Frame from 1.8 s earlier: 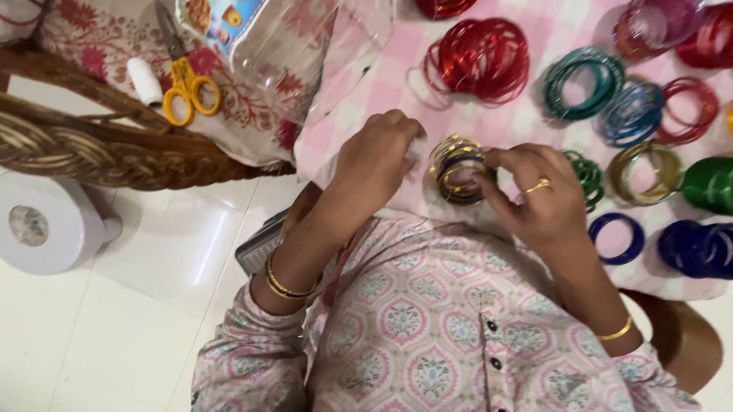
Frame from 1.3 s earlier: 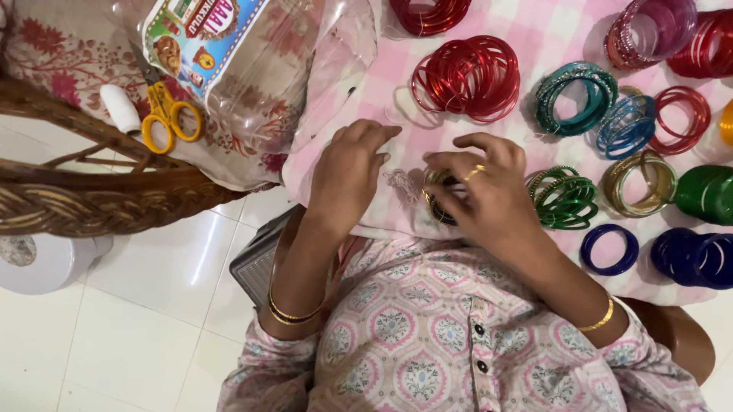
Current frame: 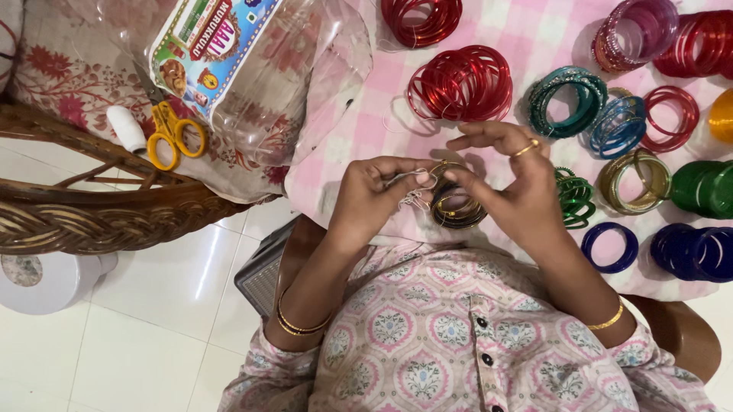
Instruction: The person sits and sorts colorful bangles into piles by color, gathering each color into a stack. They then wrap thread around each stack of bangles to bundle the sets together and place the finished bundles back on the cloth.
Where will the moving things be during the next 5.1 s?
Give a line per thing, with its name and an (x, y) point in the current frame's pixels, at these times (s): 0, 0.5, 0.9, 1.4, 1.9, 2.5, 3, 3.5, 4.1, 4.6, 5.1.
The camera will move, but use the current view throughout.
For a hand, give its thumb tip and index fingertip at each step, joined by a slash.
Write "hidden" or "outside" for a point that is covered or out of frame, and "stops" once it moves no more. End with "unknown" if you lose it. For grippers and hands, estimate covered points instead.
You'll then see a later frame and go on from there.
gold and black bangle bundle: (456, 201) (456, 201) (456, 201) (456, 201) (456, 201) (456, 201) (456, 201) (456, 201) (456, 201) (456, 201) (438, 200)
length of white thread: (413, 192) (414, 187) (413, 153) (443, 114) (492, 120) (506, 133) (552, 140) (532, 144) (521, 174) (502, 136) (444, 100)
left hand: (422, 178)/(431, 164) (418, 164)/(427, 160) (404, 149)/(409, 141) (319, 87)/(323, 78) (281, 56)/(279, 44) (422, 117)/(422, 102) (492, 150)/(502, 145) (455, 151)/(452, 114) (512, 140)/(544, 153) (463, 128)/(465, 128) (427, 106)/(429, 103)
right hand: (453, 176)/(469, 137) (437, 175)/(450, 152) (459, 158)/(484, 142) (533, 125)/(577, 126) (635, 118)/(683, 119) (590, 139)/(642, 141) (611, 136)/(660, 142) (583, 143)/(628, 141) (558, 161)/(600, 163) (546, 155)/(604, 127) (448, 204)/(451, 173)

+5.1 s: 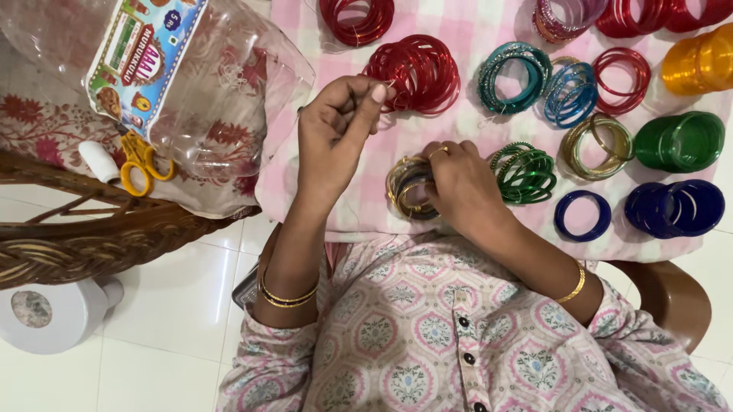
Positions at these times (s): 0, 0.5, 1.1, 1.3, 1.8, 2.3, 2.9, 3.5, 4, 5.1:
gold and black bangle bundle: (413, 188) (491, 86) (456, 2) stops
thick stack of red bangles: (632, 14) (632, 14) (632, 14) (632, 14) (623, 12) (658, 4) (454, 138) (447, 160) (429, 153) (435, 166)
left hand: (377, 93)/(383, 90) (389, 106)/(392, 106) (423, 141)/(423, 144) (422, 142)/(423, 145) (426, 143)/(426, 146) (427, 144)/(428, 145) (425, 156)/(432, 150) (442, 166)/(457, 163) (432, 157)/(453, 153) (440, 167)/(456, 171)
right hand: (428, 190)/(426, 159) (516, 82)/(511, 50) outside outside (592, 51)/outside (614, 32)/outside (441, 162)/(470, 73) (499, 165)/(541, 75) (476, 158)/(488, 86) (478, 159)/(483, 109)

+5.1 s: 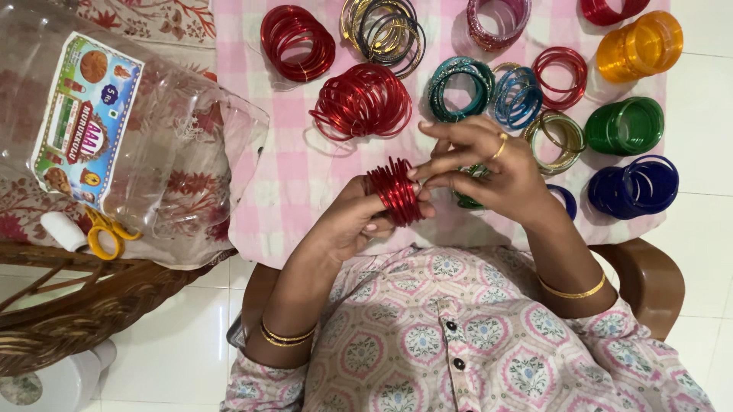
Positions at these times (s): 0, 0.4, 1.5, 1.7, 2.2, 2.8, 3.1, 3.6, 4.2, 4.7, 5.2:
thick stack of red bangles: (395, 192) (395, 188) (387, 181) (386, 181) (390, 183) (402, 188) (402, 193) (400, 197) (387, 182) (386, 164) (388, 163)
small set of red bangles: (559, 78) (559, 78) (559, 78) (549, 72) (568, 73) (430, 175) (431, 179) (422, 183) (407, 170) (412, 163) (412, 163)
left hand: (402, 191)/(420, 190) (401, 189)/(417, 192) (392, 179)/(406, 181) (391, 180)/(407, 180) (395, 184)/(413, 183) (410, 185)/(428, 179) (411, 193)/(425, 189) (408, 196)/(422, 191) (391, 189)/(399, 187) (365, 167)/(360, 163) (369, 164)/(364, 163)
right hand: (436, 179)/(430, 133) (448, 193)/(444, 160) (543, 106)/(551, 50) (539, 102)/(552, 62) (570, 91)/(610, 43) (457, 180)/(441, 115) (447, 191)/(437, 117) (445, 190)/(437, 151) (436, 168)/(409, 137) (448, 154)/(443, 113) (492, 136)/(526, 81)

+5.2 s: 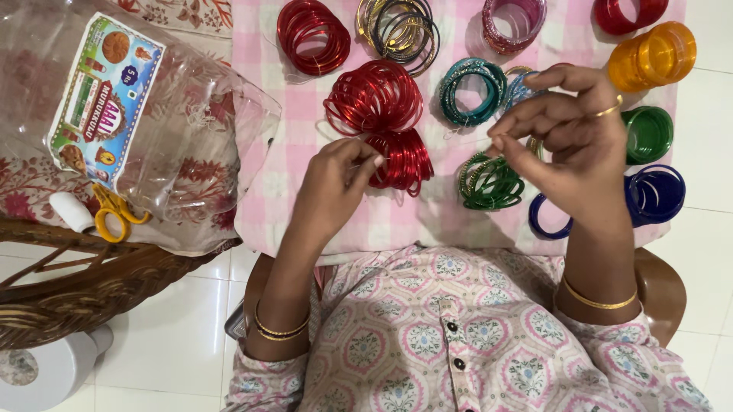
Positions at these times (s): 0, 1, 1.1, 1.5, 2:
length of white thread: (464, 160) (458, 146) (452, 133) (531, 127) hidden
left hand: (378, 160)/(373, 159) (364, 152)/(355, 149) (339, 127)/(332, 123) (519, 136)/(532, 105) (514, 128)/(515, 123)
right hand: (504, 138)/(541, 84) (549, 114)/(579, 70) (551, 118)/(579, 73) (546, 122)/(576, 71) (607, 36)/outside

